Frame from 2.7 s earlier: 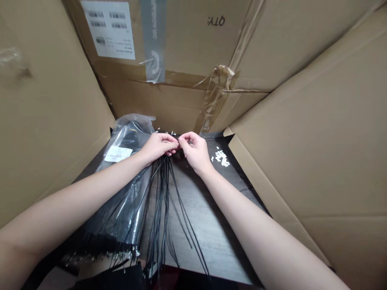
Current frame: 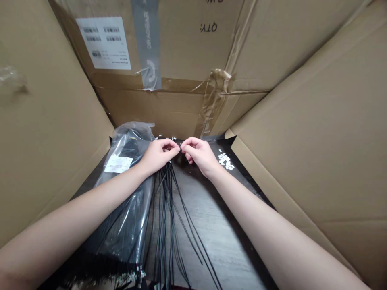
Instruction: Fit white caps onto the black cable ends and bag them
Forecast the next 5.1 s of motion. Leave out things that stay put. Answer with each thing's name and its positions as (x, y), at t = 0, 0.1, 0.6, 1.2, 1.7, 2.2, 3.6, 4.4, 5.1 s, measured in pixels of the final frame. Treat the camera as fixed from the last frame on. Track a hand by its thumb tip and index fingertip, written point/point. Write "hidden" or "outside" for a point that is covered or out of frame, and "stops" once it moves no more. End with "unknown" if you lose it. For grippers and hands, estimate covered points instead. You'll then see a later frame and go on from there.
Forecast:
thin black cable: (151, 201) (151, 201) (152, 203) (151, 205) (156, 210) stops

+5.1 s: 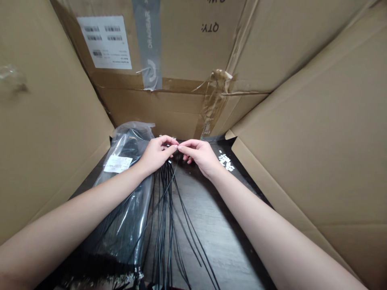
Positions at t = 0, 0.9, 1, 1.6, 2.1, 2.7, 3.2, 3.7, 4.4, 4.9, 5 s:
thin black cable: (154, 211) (152, 209) (152, 209) (151, 207) (151, 207) (150, 207) (148, 205) stops

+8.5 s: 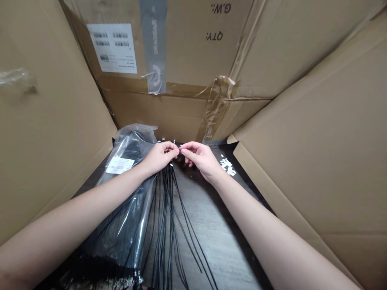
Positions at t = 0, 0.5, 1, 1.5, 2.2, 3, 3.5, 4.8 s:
small white cap: hidden hidden hidden hidden hidden hidden (216, 160) (187, 154)
left hand: (180, 152)/(178, 156) (181, 153)/(178, 157) (183, 154)/(180, 158) (181, 154)/(179, 158) (180, 151)/(178, 154) (182, 152)/(181, 154) (183, 153)/(182, 154) (189, 157)/(186, 157)
right hand: (179, 151)/(180, 150) (178, 151)/(180, 151) (179, 149)/(181, 151) (179, 148)/(183, 152) (207, 135)/(208, 149) (217, 166)/(218, 166) (220, 159)/(216, 159) (191, 154)/(186, 156)

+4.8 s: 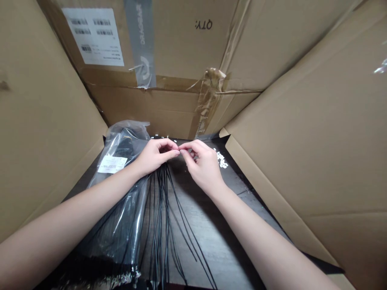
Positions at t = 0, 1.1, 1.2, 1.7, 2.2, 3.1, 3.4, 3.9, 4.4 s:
left hand: (181, 153)/(179, 153) (180, 151)/(176, 158) (179, 151)/(175, 159) (180, 151)/(174, 159) (180, 152)/(174, 160) (180, 153)/(172, 161) (180, 153)/(172, 161) (181, 153)/(174, 161) (178, 154)/(178, 156)

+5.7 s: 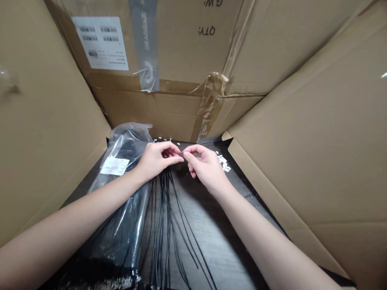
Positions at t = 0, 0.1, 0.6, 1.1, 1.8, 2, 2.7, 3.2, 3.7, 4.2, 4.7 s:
thin black cable: (139, 205) (139, 205) (142, 202) (144, 202) (150, 208) (151, 210) (154, 212) stops
right hand: (181, 151)/(184, 155) (184, 150)/(187, 154) (189, 147)/(193, 147) (188, 148)/(191, 147) (182, 154)/(184, 158) (179, 156)/(180, 160) (180, 158)/(180, 163) stops

